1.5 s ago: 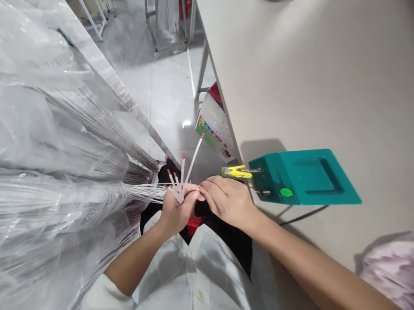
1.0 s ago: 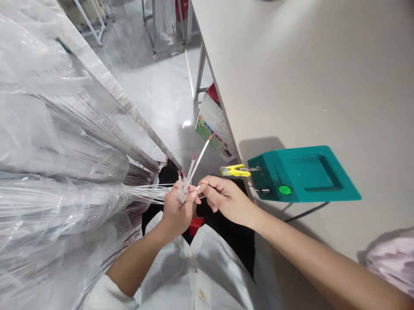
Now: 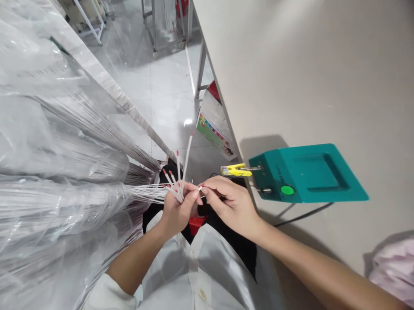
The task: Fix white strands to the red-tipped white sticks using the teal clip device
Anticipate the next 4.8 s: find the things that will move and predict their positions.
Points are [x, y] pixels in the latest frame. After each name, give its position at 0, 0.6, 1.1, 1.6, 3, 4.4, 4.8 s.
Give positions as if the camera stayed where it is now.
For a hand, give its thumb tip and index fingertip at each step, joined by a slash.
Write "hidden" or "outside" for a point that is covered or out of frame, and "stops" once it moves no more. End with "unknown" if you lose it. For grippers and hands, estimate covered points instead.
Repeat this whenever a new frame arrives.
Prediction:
bunch of red-tipped white sticks: [179, 189] [181, 191] [195, 193] [199, 176] [205, 173] hidden [205, 172]
bundle of white strands: [142, 192] [143, 192] [148, 192] [151, 191] [156, 190] hidden [153, 192]
left hand: [197, 190]/[195, 192] [196, 192]/[199, 194] [203, 201]/[208, 184] [214, 181]/[212, 170] [222, 177]/[219, 164] unknown
right hand: [206, 191]/[201, 194] [207, 191]/[204, 194] [215, 195]/[212, 199] [247, 171]/[239, 166] [242, 174]/[238, 152] [246, 172]/[239, 153] [242, 173]/[238, 153]

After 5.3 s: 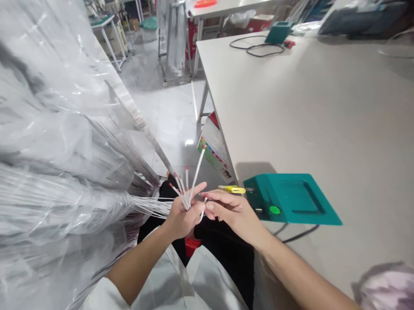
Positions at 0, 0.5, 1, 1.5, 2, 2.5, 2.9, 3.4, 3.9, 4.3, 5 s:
bunch of red-tipped white sticks: [185, 195] [187, 194] [203, 204] [176, 186] [171, 188] [185, 195] [178, 195] [181, 197] [182, 194] [181, 192] [178, 193]
bundle of white strands: [148, 206] [148, 207] [154, 204] [145, 202] [145, 200] [147, 200] [147, 200] [149, 198] [153, 198] [154, 198] [149, 199]
left hand: [205, 203]/[205, 183] [202, 200]/[202, 184] [212, 207]/[217, 223] [190, 186]/[196, 187] [194, 190]/[194, 193] [202, 201]/[205, 204] [198, 197]/[200, 206] [204, 207]/[198, 220] [206, 201]/[205, 205] [204, 200]/[204, 207] [198, 196]/[199, 201]
right hand: [209, 205]/[201, 200] [211, 193]/[206, 183] [211, 188]/[204, 184] [201, 199]/[198, 207] [206, 202]/[199, 202] [206, 198]/[205, 199] [206, 197]/[205, 203] [205, 209]/[203, 211] [207, 195]/[206, 201] [210, 197]/[202, 197] [218, 208]/[207, 206]

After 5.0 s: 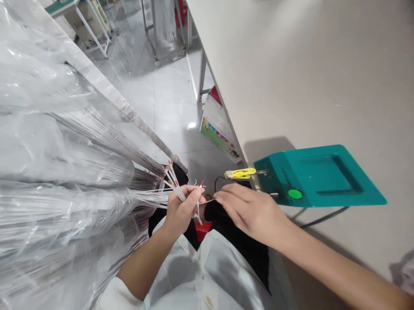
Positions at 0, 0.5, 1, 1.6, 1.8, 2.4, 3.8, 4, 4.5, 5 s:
bunch of red-tipped white sticks: [177, 188] [182, 190] [178, 187] [179, 189] [181, 190] [181, 194] [196, 178] [197, 175] [205, 178] [206, 179]
bundle of white strands: [146, 198] [149, 200] [148, 198] [149, 198] [149, 198] [150, 198] [157, 198] [158, 198] [162, 197] [163, 197]
left hand: [199, 189]/[202, 193] [206, 194]/[208, 204] [200, 189]/[201, 197] [204, 192]/[206, 200] [206, 195]/[208, 202] [203, 196]/[201, 197] [219, 183]/[217, 171] [222, 180]/[219, 168] [227, 179]/[224, 167] [227, 180]/[223, 167]
right hand: [223, 200]/[211, 199] [212, 190]/[207, 194] [221, 188]/[214, 188] [216, 190]/[208, 188] [214, 194]/[206, 193] [214, 192]/[213, 201] [266, 173]/[245, 170] [260, 170]/[250, 172] [256, 170]/[258, 178] [251, 177]/[245, 163]

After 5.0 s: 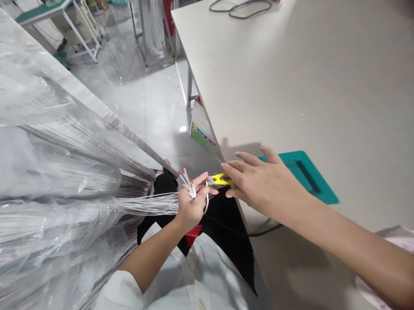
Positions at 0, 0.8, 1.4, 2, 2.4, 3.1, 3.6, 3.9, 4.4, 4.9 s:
bunch of red-tipped white sticks: [190, 186] [165, 194] [173, 199] [176, 192] [176, 194] [168, 196] [170, 200] [171, 198] [165, 197] [166, 197]
bundle of white strands: [148, 206] [130, 210] [133, 210] [136, 210] [136, 210] [135, 211] [135, 210] [133, 211] [129, 211] [132, 209]
left hand: [208, 187]/[205, 173] [192, 200]/[198, 181] [196, 210]/[198, 181] [192, 194]/[198, 198] [192, 195]/[201, 203] [192, 194]/[192, 192] [191, 199]/[197, 205] [189, 199]/[194, 205] [189, 201]/[192, 211] [191, 199]/[194, 205]
right hand: [230, 183]/[224, 170] [204, 199]/[195, 193] [197, 201]/[197, 207] [195, 197]/[188, 190] [198, 194]/[199, 203] [199, 195]/[193, 194] [198, 196]/[198, 203] [204, 192]/[199, 184] [193, 202]/[193, 203] [196, 195]/[193, 198]

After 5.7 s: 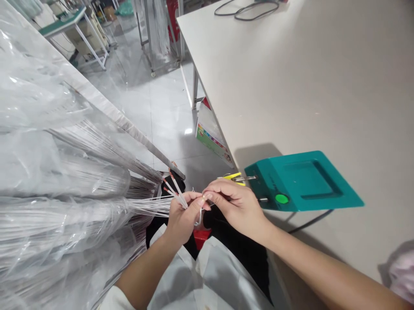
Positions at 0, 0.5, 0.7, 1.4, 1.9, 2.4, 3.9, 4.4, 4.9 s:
bunch of red-tipped white sticks: [179, 195] [173, 198] [178, 198] [183, 198] [189, 198] [195, 185] [178, 194] hidden hidden
bundle of white strands: [146, 207] [145, 208] [146, 207] [148, 206] [151, 207] [156, 207] [146, 212] hidden hidden
left hand: [203, 197]/[205, 204] [199, 198]/[201, 202] [203, 200]/[206, 210] [206, 201]/[203, 195] [211, 199]/[209, 185] [217, 186]/[212, 172] [207, 197]/[206, 182] unknown
right hand: [207, 192]/[206, 202] [218, 192]/[217, 198] [212, 199]/[207, 203] [222, 200]/[216, 198] [232, 192]/[228, 188] [248, 176]/[246, 182] [213, 195]/[216, 214] [209, 197]/[205, 197] [206, 198]/[202, 202]

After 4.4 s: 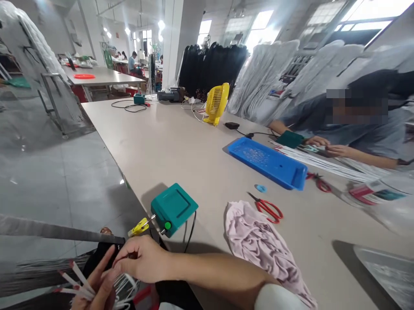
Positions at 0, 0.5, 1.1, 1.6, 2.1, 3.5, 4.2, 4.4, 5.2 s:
bunch of red-tipped white sticks: hidden hidden [79, 284] [91, 286] [89, 289] [90, 295] [77, 301] [84, 298] [98, 263]
right hand: [113, 267]/[113, 269] [112, 271]/[110, 279] [111, 276]/[112, 288] [119, 258]/[113, 260] [115, 265]/[119, 272] [117, 271]/[110, 275] [118, 265]/[110, 268] [115, 271]/[110, 278] [148, 227]/[140, 223]

